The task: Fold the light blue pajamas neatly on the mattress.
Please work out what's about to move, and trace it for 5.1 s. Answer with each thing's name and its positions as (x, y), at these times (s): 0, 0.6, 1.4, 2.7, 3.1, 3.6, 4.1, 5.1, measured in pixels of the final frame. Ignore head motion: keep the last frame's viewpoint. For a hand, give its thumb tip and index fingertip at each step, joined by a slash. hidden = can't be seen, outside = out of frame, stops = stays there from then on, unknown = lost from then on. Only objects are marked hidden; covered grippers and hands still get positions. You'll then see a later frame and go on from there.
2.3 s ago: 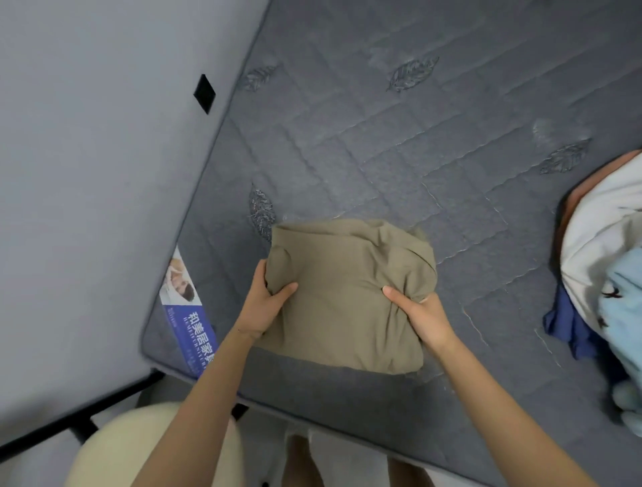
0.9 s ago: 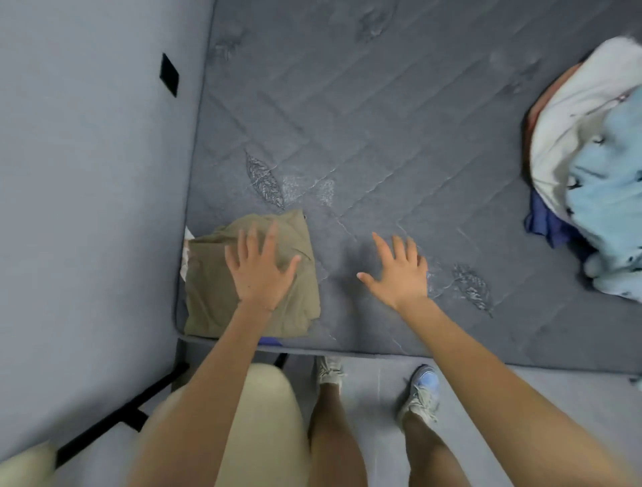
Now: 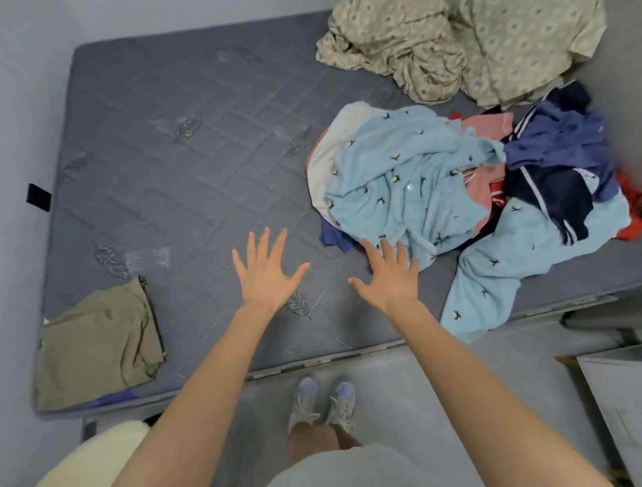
light blue pajama top: (406, 181) (406, 181) (406, 181) (339, 194) (259, 256) (262, 254) (255, 248) (260, 261)
left hand: (305, 260)/(282, 227) (364, 220)/(347, 183) (397, 237)/(393, 207) (213, 186)/(215, 192) (161, 191)/(173, 188) (163, 149)/(175, 147) (125, 217)/(105, 226) (124, 198)/(135, 190)
right hand: (350, 274)/(368, 236) (402, 230)/(424, 194) (447, 248)/(436, 211) (279, 221)/(291, 227) (207, 249)/(227, 244) (180, 199)/(193, 155) (173, 171)/(178, 181) (197, 185)/(206, 198)

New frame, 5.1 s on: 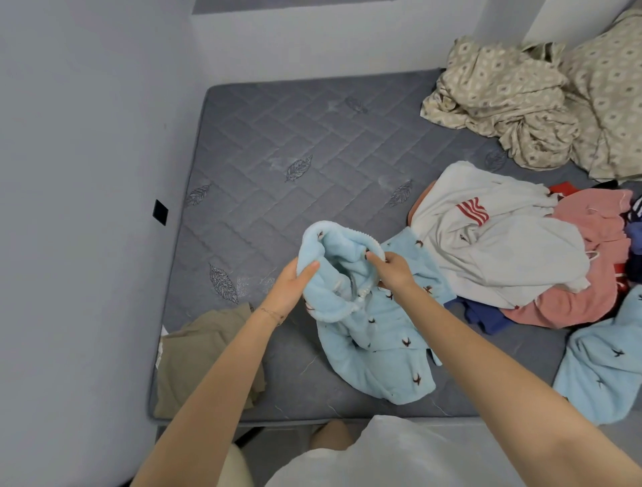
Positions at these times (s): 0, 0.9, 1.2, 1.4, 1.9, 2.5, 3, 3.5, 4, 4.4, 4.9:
light blue pajama top: (371, 311) (352, 282) (358, 282) (355, 284) (340, 280) (332, 271) (357, 267) (390, 263) (564, 404) (429, 310) (364, 270)
left hand: (318, 261)/(323, 253) (273, 208)/(298, 216) (320, 271)/(324, 264) (334, 270)/(329, 258) (289, 249)/(286, 240) (275, 223)/(280, 217) (291, 242)/(277, 252) (299, 175)/(296, 178) (315, 178)/(319, 205) (334, 182)/(330, 186) (318, 203)/(315, 202)
right hand: (366, 251)/(371, 263) (370, 233)/(355, 223) (376, 232)/(364, 218) (371, 229)/(361, 214) (354, 232)/(358, 216) (360, 221)/(359, 230) (392, 179)/(400, 195) (458, 149)/(481, 179) outside (440, 175)/(443, 171) (388, 202)/(389, 196)

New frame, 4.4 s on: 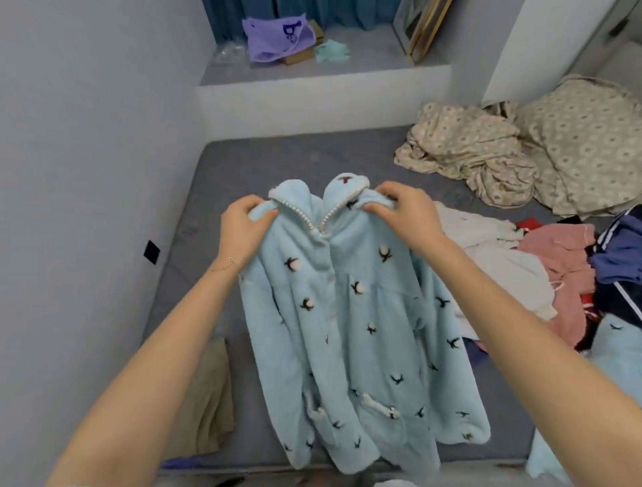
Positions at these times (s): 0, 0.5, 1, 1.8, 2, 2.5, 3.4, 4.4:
light blue pajama top: (351, 321) (330, 299) (328, 315) (325, 310) (322, 309) (310, 299) (288, 288) (261, 287)
left hand: (275, 210)/(272, 214) (290, 237)/(288, 237) (273, 305)/(269, 306) (277, 305)/(284, 305) (274, 305)/(278, 308) (255, 302)/(255, 306) (209, 319)/(211, 308) (158, 318)/(151, 323)
right hand: (365, 202)/(371, 200) (356, 236)/(357, 230) (312, 284)/(317, 271) (281, 289)/(276, 291) (284, 294)/(270, 287) (261, 282)/(257, 282) (239, 284)/(238, 280) (205, 293)/(208, 294)

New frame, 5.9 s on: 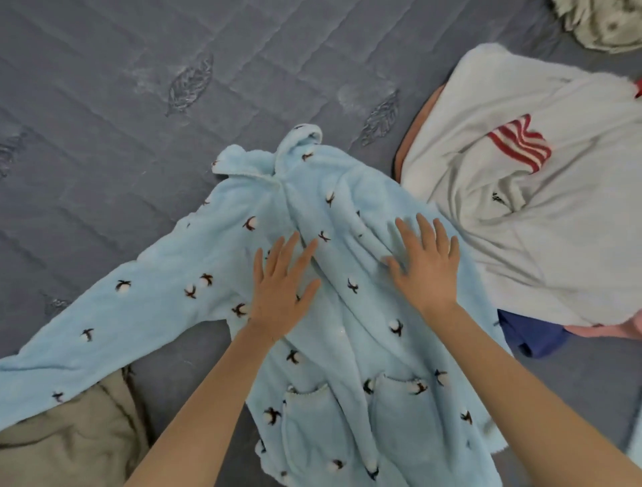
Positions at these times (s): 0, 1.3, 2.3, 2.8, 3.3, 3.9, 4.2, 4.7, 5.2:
light blue pajama top: (331, 306) (377, 272) (421, 249) (432, 246) (387, 256) (336, 316) (336, 316) (329, 314) (329, 339)
left hand: (318, 278)/(312, 242) (476, 143)/(465, 162) (590, 163)/(593, 155) (622, 135)/(627, 147) (568, 161)/(571, 126) (377, 325)/(368, 283) (329, 394)/(309, 354) (287, 471)/(281, 466) outside
right hand: (391, 257)/(402, 223) (486, 238)/(495, 233) (630, 182)/(628, 193) outside outside (446, 334)/(462, 289) (406, 403)/(420, 354) (450, 457)/(471, 418) (497, 461)/(495, 469)

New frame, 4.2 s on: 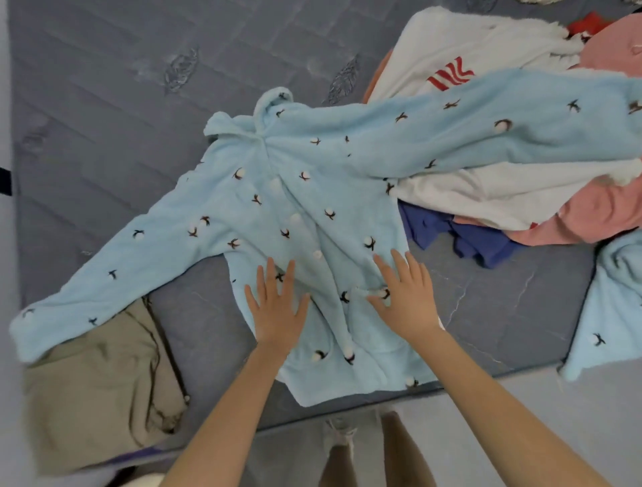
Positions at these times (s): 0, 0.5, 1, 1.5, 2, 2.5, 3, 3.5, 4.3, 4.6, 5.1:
light blue pajama top: (316, 246) (311, 247) (308, 258) (308, 258) (306, 254) (300, 254) (300, 254) (262, 243) (280, 240) (296, 236) (311, 228)
left hand: (305, 291)/(288, 259) (279, 362)/(274, 361) (220, 413)/(222, 412) (255, 401)/(240, 392) (244, 406)/(245, 402) (242, 342)/(218, 323) (105, 311)/(75, 296) (28, 328)/(33, 342) (223, 192)/(234, 186) (286, 176)/(293, 165) (327, 202)/(321, 180)
right hand: (368, 293)/(378, 254) (414, 348)/(433, 319) (447, 338)/(447, 346) (426, 345)/(439, 321) (433, 344)/(431, 346) (327, 301)/(331, 268) (168, 283)/(162, 239) (126, 297)/(124, 255) (220, 171)/(223, 179) (327, 144)/(319, 149) (372, 145)/(377, 128)

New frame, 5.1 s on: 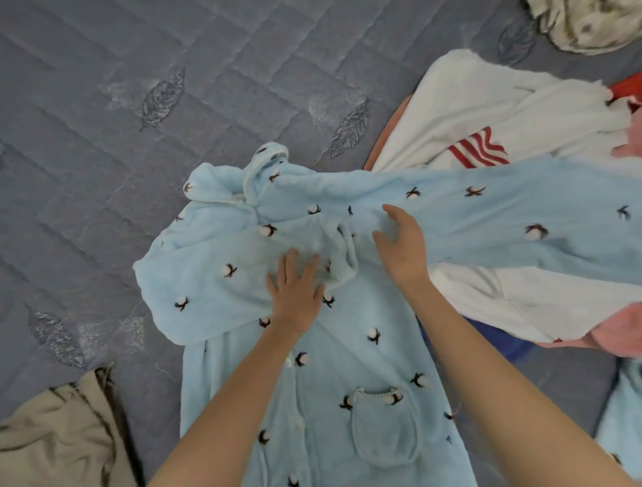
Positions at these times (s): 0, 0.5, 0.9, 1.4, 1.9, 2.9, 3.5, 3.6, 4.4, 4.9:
light blue pajama top: (296, 321) (296, 321) (317, 301) (324, 304) (292, 321) (293, 346) (293, 346) (293, 346) (282, 317) (265, 267)
left hand: (320, 283)/(314, 253) (467, 244)/(460, 198) (481, 234)/(478, 191) (466, 208)/(473, 210) (238, 255)/(236, 241) (226, 363)/(223, 326) outside/(213, 478) outside/(209, 484) (180, 483)/(187, 462) (73, 297)/(89, 278)
right hand: (376, 232)/(383, 208) (490, 224)/(517, 184) (637, 229)/outside (495, 200)/(541, 154) (312, 265)/(315, 233) (301, 362)/(310, 315) (402, 486)/(410, 435) (409, 486)/(419, 436) (340, 441)/(336, 423) (350, 230)/(339, 237)

